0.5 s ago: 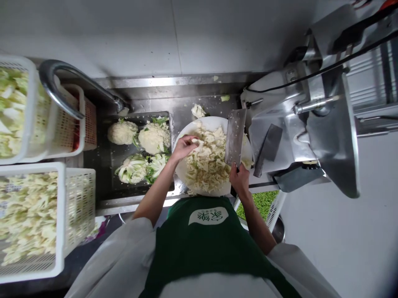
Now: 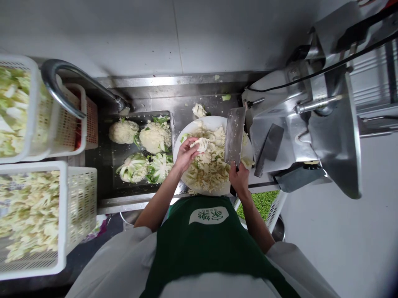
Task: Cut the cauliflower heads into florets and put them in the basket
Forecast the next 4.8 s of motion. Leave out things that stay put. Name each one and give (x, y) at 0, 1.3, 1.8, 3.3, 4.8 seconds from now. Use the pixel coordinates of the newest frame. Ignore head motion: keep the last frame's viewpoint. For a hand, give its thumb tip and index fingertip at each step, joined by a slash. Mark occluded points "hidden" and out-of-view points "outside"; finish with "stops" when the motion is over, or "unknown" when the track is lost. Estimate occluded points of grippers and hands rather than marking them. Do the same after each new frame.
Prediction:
steel cleaver with black handle: (234, 141) (181, 143) (247, 149) (175, 139) (254, 164)
branched cauliflower piece: (201, 145) (182, 163) hidden hidden hidden
left hand: (196, 145)/(195, 142) (182, 162)/(183, 161) (209, 161)/(214, 154) (179, 154)/(179, 153) (198, 136)/(196, 131)
right hand: (233, 163)/(231, 167) (192, 160)/(194, 164) (242, 167)/(241, 176) (186, 151)/(188, 154) (252, 183)/(249, 189)

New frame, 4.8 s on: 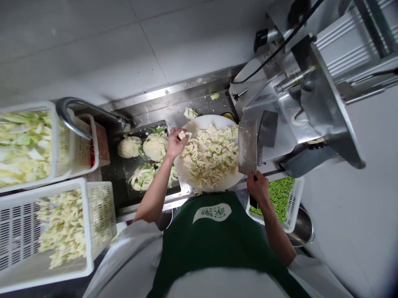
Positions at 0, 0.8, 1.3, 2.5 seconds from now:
steel cleaver with black handle: (248, 152) (250, 150) (218, 138) (171, 145)
small cauliflower floret: (184, 135) (190, 138) (173, 162) (174, 168)
left hand: (189, 135)/(187, 131) (195, 137)/(194, 133) (172, 163)/(171, 163) (180, 172)/(176, 163)
right hand: (248, 171)/(248, 178) (249, 170)/(248, 176) (223, 161)/(224, 166) (183, 160)/(187, 163)

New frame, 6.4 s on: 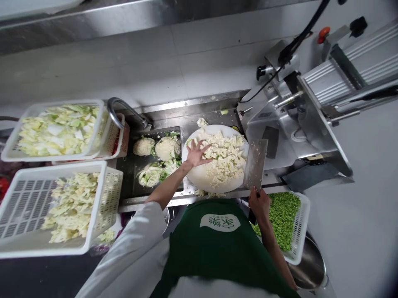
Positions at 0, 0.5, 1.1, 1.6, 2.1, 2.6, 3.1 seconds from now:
steel cleaver with black handle: (256, 168) (258, 169) (260, 170) (255, 167) (248, 162) (261, 188) (255, 189)
left hand: (212, 160)/(211, 145) (211, 162)/(210, 152) (206, 155)/(205, 154) unknown

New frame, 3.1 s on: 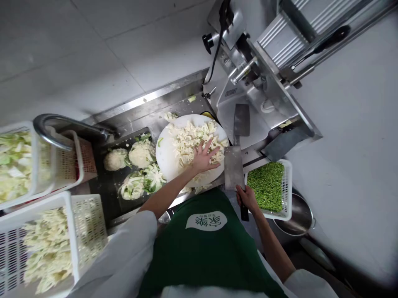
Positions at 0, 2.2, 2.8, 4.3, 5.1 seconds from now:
steel cleaver with black handle: (234, 172) (148, 187) (237, 197) (227, 183) (194, 177)
handful of cauliflower florets: (208, 156) outside hidden hidden hidden
left hand: (220, 164)/(219, 147) outside (203, 196)/(210, 189) (182, 148)/(180, 138) (197, 174)/(194, 158)
right hand: (236, 185)/(240, 194) (149, 211)/(164, 216) (230, 219)/(237, 228) (232, 200)/(240, 209) (186, 189)/(192, 195)

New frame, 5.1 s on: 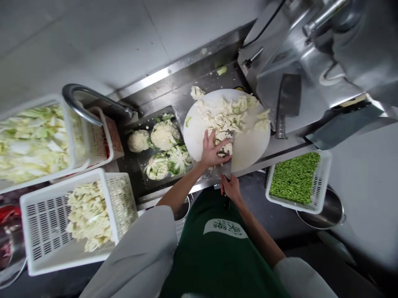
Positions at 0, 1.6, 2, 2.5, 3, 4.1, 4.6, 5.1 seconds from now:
steel cleaver with black handle: (228, 161) (198, 155) (277, 176) (267, 153) (268, 155) (254, 156) (249, 159) (284, 171)
handful of cauliflower florets: hidden hidden hidden (212, 123) (219, 121) (69, 225) hidden hidden
left hand: (230, 158)/(227, 140) (144, 151)/(138, 137) (230, 122)/(235, 103) (215, 132)/(210, 116) (227, 126)/(223, 115) unknown
right hand: (219, 173)/(224, 180) (206, 181)/(211, 186) (273, 201)/(272, 207) (269, 177)/(271, 186) (268, 177)/(270, 186) (260, 180)/(261, 184) (255, 181)/(258, 186) (284, 198)/(283, 202)

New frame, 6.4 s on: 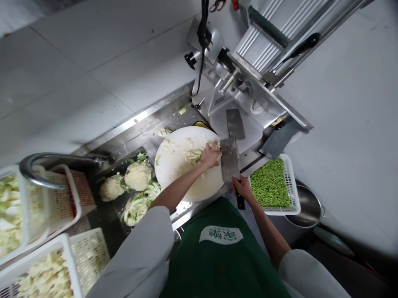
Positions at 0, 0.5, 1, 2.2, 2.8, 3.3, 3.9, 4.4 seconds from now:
steel cleaver with black handle: (231, 164) (227, 170) (225, 174) (226, 169) (226, 170) (224, 164) (219, 159) (221, 158)
handful of cauliflower florets: (216, 152) (133, 175) outside hidden hidden hidden hidden hidden
handful of cauliflower florets: hidden hidden hidden (184, 170) (202, 175) (141, 225) outside hidden
left hand: (218, 164)/(222, 153) (136, 181)/(129, 170) unknown
right hand: (231, 177)/(235, 184) (231, 185)/(236, 191) (227, 188)/(234, 193) (231, 184)/(238, 189) (231, 185)/(238, 191) (227, 178)/(233, 185) (220, 173)/(229, 175) (221, 171)/(230, 175)

